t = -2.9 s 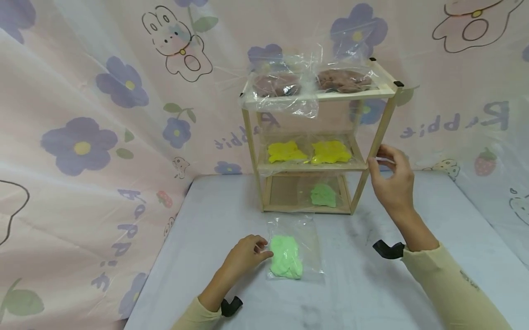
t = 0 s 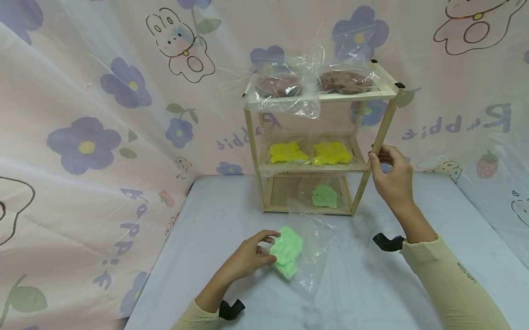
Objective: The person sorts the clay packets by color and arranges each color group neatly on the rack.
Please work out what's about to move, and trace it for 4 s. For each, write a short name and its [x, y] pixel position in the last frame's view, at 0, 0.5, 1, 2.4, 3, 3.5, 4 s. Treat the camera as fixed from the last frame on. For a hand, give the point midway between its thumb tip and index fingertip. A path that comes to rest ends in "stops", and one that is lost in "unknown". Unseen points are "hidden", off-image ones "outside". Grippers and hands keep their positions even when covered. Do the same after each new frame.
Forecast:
light green clay packet in clear bag: [288, 251] [288, 237] [287, 216] [289, 189] stops
left hand: [281, 249] [280, 236] [280, 218] [283, 191] [282, 191] stops

